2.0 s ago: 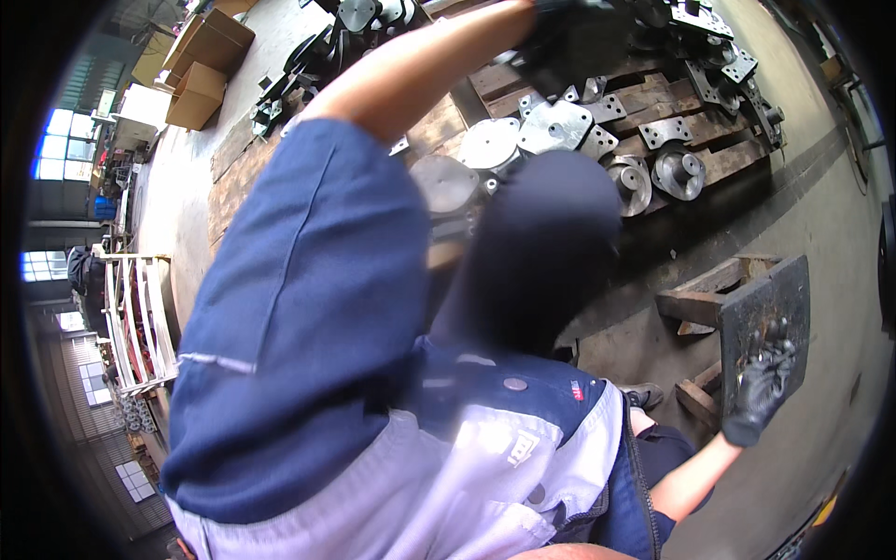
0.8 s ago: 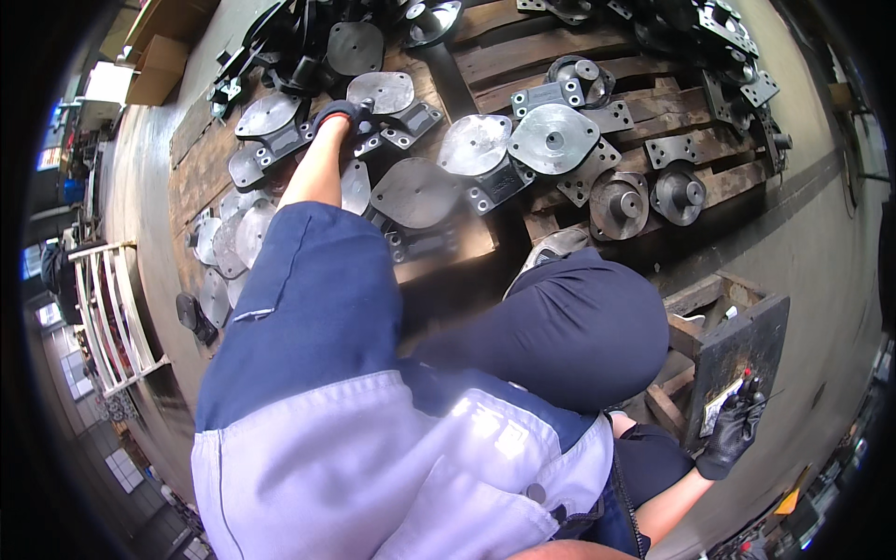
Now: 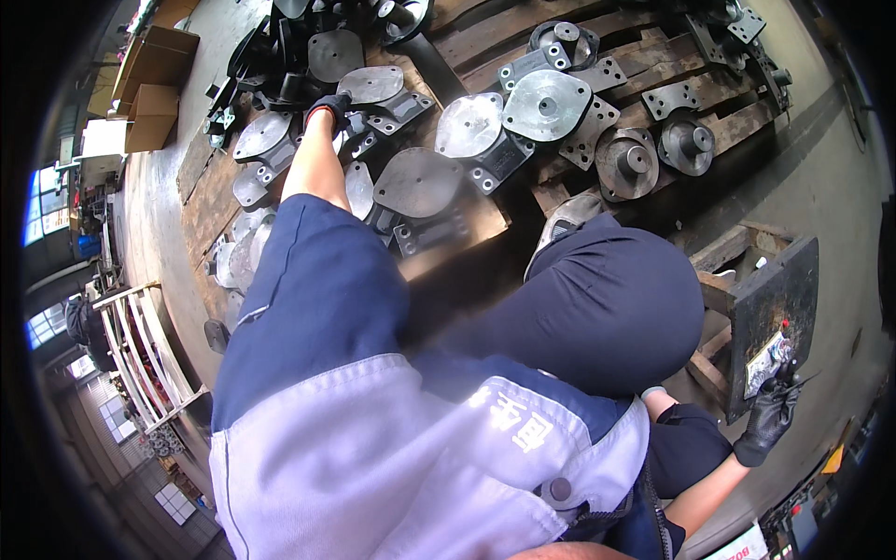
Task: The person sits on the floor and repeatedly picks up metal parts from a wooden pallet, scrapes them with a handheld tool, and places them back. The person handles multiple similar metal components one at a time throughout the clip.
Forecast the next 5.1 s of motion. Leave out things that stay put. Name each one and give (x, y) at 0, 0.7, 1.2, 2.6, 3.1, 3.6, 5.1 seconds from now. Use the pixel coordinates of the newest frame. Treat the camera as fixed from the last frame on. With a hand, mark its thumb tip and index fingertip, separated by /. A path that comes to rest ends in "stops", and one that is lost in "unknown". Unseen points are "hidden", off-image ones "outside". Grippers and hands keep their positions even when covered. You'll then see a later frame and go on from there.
metal mount with oval flange: hidden hidden hidden outside outside outside (788, 299)
thin metal scraper blade: (795, 386) (801, 351) (819, 373) (810, 368) (793, 386) (799, 376) (800, 384)
left hand: (344, 118)/(341, 116) (328, 116)/(314, 116) (448, 156)/(444, 150) (639, 100)/(634, 93) outside outside (802, 310)/(807, 306)
right hand: (791, 384)/(792, 366) (799, 362)/(800, 340) (810, 381)/(815, 359) (798, 372)/(804, 356) (782, 374)/(793, 370) (796, 384)/(800, 374) (787, 397)/(788, 377)

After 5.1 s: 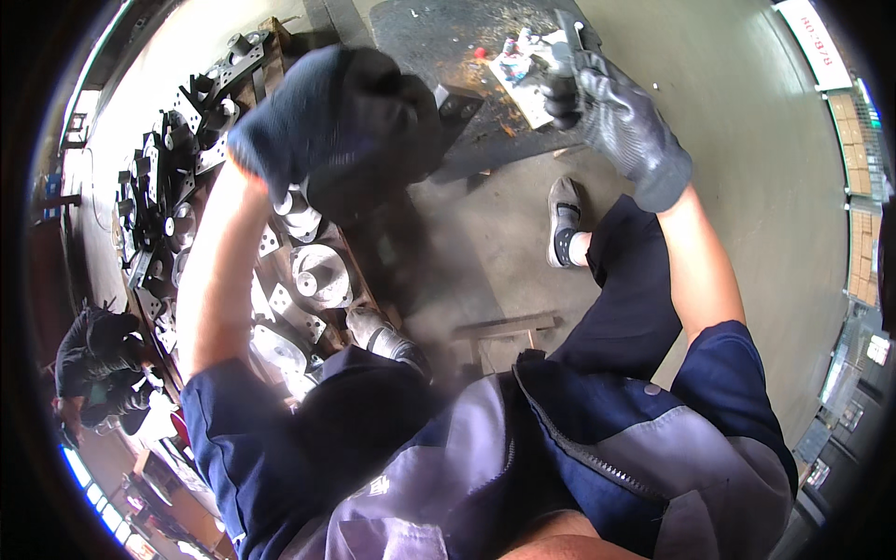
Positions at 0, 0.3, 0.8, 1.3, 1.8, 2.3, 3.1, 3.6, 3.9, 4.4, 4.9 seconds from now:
metal mount with oval flange: (385, 144) (410, 98) (405, 85) (408, 80) (408, 80) (408, 80) (408, 80) (408, 80) (409, 77) (413, 75) (427, 60)
thin metal scraper blade: (573, 39) (602, 41) (637, 47) (611, 90) (595, 69) (602, 90) (593, 98) (578, 91) (589, 82) (524, 63) (441, 109)
left hand: (393, 116)/(395, 91) (440, 37)/(433, 32) (432, 18)/(428, 7) (404, 122)/(391, 119) (542, 130)/(513, 107) (528, 130)/(504, 104) (530, 129)/(516, 109) (475, 111)/(436, 91) (362, 56)/(327, 76) (374, 62)/(373, 57) (380, 58)/(380, 51)
right hand: (591, 73)/(558, 65) (611, 66)/(576, 52) (649, 77)/(614, 65) (622, 107)/(615, 104) (595, 79)/(583, 81) (615, 100)/(612, 91) (600, 98)/(591, 93) (602, 100)/(591, 88) (602, 95)/(595, 89) (555, 75)/(537, 67) (486, 96)/(453, 95)

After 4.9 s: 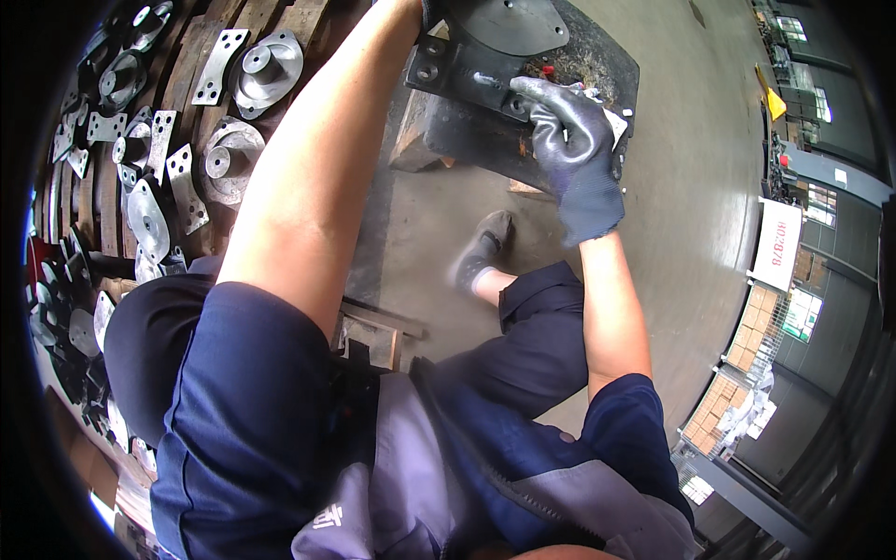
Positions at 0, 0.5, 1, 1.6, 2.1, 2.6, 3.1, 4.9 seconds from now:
thin metal scraper blade: (501, 85) (487, 84) (483, 84) (490, 87) (486, 85) (489, 86) (493, 90) (514, 109)
left hand: (463, 0)/outside (466, 1)/outside (459, 11)/outside (460, 11)/(458, 2) (461, 6)/outside (465, 9)/outside (463, 12)/(462, 1) outside
right hand: (548, 108)/(525, 84) (506, 98)/(507, 82) (516, 102)/(521, 97) (540, 133)/(529, 113) (511, 112)/(519, 96) (547, 129)/(534, 107) (543, 136)/(528, 111) (502, 143)/(521, 120)

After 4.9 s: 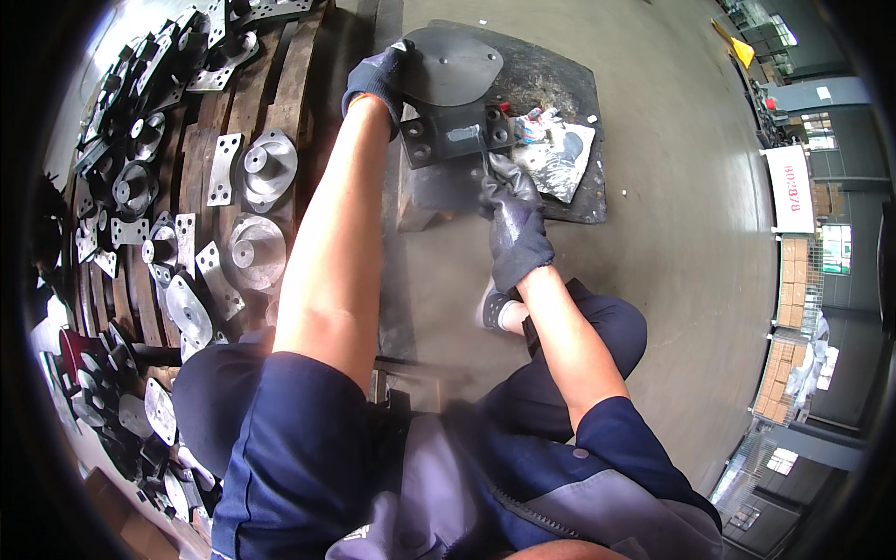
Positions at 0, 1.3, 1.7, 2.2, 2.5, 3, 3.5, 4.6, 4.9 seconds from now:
metal mount with oval flange: (448, 88) (449, 88) (450, 88) (451, 89) (452, 89) (453, 89) (452, 89) (439, 123) (444, 136)
thin metal scraper blade: (484, 151) (471, 152) (487, 154) (487, 151) (481, 147) (467, 150) (455, 157) (525, 182) (504, 189)
left hand: (402, 46)/(405, 58) (409, 48)/(405, 61) (412, 50)/(404, 61) (413, 51)/(401, 60) (397, 61)/(400, 55) (409, 44)/(413, 58) (405, 44)/(409, 59) (398, 106)/(403, 94) (408, 100)/(410, 92)
right hand: (483, 185)/(494, 160) (476, 182)/(477, 162) (495, 177)/(503, 162) (484, 180)/(495, 159) (479, 188)/(486, 162) (469, 187)/(474, 161) (458, 185)/(458, 163) (526, 195)/(523, 168) (515, 224)/(501, 199)

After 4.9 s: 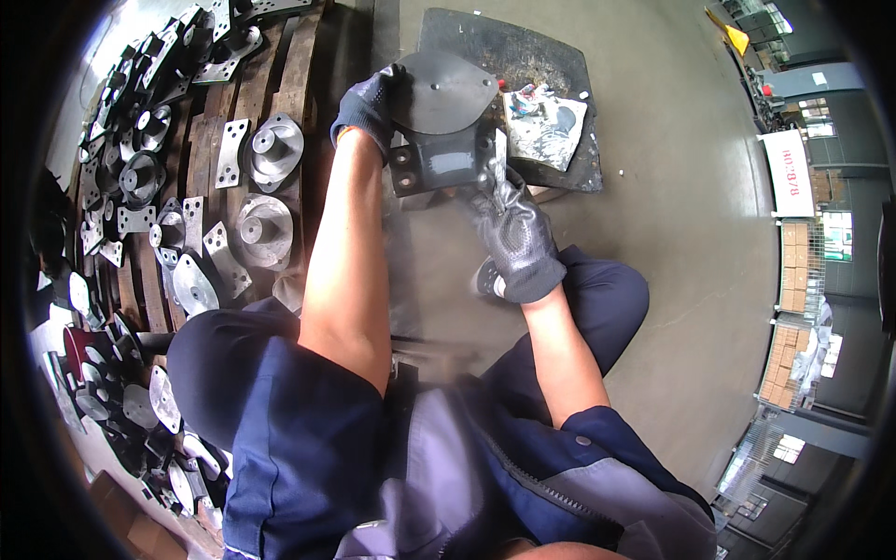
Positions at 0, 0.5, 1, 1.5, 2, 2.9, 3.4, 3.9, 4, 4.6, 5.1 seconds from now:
thin metal scraper blade: (500, 154) (485, 163) (481, 160) (475, 163) (463, 166) (448, 196) (582, 162) (574, 153) (572, 151) (561, 142) (558, 137)
left hand: (405, 81)/(407, 74) (396, 71)/(404, 75) (393, 71)/(400, 80) (395, 71)/(400, 80) (406, 89)/(402, 83) (398, 71)/(406, 79) (392, 75)/(392, 73) (382, 65)/(394, 77) stops
right hand: (511, 186)/(497, 163) (498, 205)/(497, 172) (486, 198)/(493, 171) (473, 199)/(481, 176) (468, 197)/(471, 184) (463, 220)/(461, 204) (588, 174)/(585, 168) (579, 161)/(580, 156) (578, 160)/(580, 153) (566, 153)/(566, 148) (566, 152)/(566, 142)

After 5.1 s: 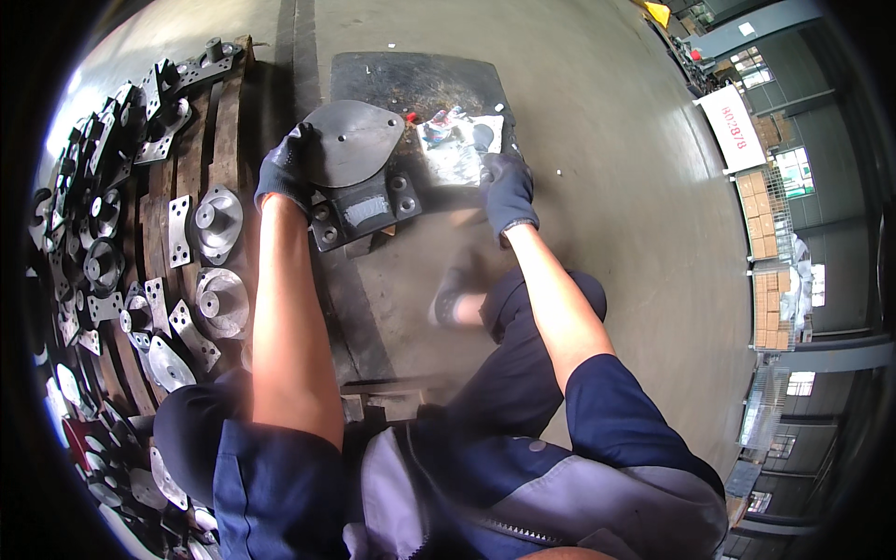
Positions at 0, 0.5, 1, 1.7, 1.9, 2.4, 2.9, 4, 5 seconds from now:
metal mount with oval flange: (351, 164) (377, 150) (378, 151) (372, 152) (376, 153) (379, 153) (375, 154) stops
thin metal scraper blade: (483, 157) (428, 207) (419, 203) (405, 213) (408, 212) (393, 217) (373, 226) (370, 227) (401, 219)
left hand: (300, 127)/(315, 130) (333, 128)/(329, 129) (337, 122)/(329, 133) (329, 117)/(329, 129) (322, 118)/(334, 129) (329, 117)/(330, 131) (321, 116)/(329, 129) stops
right hand: (494, 170)/(492, 161) (449, 230)/(439, 213) (427, 237)/(427, 218) (414, 251)/(414, 220) (415, 261)/(417, 226) (405, 249)/(403, 231) (385, 256)/(382, 236) (389, 253)/(380, 245) (412, 250)/(410, 230)

